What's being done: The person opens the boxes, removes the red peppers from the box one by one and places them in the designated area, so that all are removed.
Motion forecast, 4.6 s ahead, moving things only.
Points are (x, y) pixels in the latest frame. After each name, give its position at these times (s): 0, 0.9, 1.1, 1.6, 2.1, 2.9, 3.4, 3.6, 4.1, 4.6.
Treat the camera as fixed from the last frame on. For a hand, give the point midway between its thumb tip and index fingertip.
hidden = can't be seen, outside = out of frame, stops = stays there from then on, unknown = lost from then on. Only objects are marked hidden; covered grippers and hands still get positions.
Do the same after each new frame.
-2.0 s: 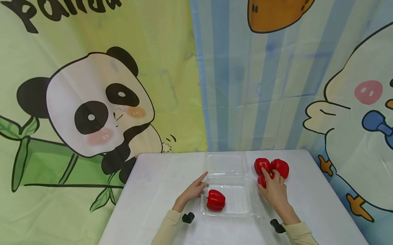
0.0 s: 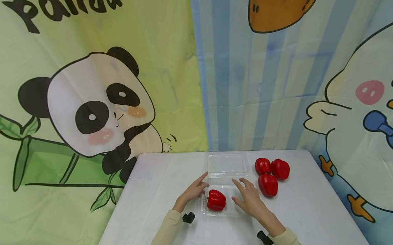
right hand: (231, 191) (217, 200) (215, 200) (211, 204) (211, 204) (210, 204) (210, 204) (211, 204) (212, 203) (214, 202)

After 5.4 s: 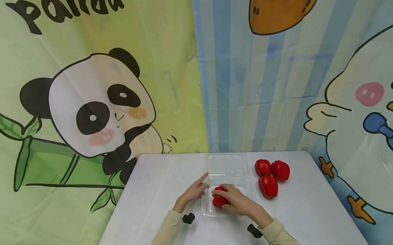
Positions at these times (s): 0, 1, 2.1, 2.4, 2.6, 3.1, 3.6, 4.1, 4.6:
red bell pepper: (222, 198) (225, 197) (230, 195) (232, 195) (234, 195) (238, 197) (242, 195) (245, 194) (250, 192)
right hand: (216, 202) (220, 201) (225, 199) (228, 199) (229, 199) (234, 201) (238, 200) (241, 198) (246, 197)

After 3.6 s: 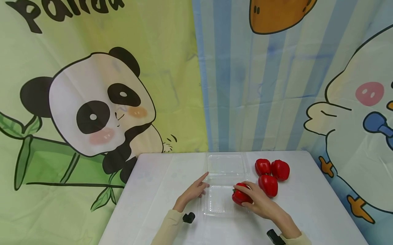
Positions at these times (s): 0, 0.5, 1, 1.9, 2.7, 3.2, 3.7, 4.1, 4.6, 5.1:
red bell pepper: (242, 195) (245, 193) (250, 191) (258, 189) (272, 186) (279, 185) (283, 183) (286, 182) (288, 183) (288, 186)
right hand: (237, 199) (241, 198) (246, 196) (255, 191) (267, 186) (276, 183) (282, 180) (285, 181) (287, 182) (285, 185)

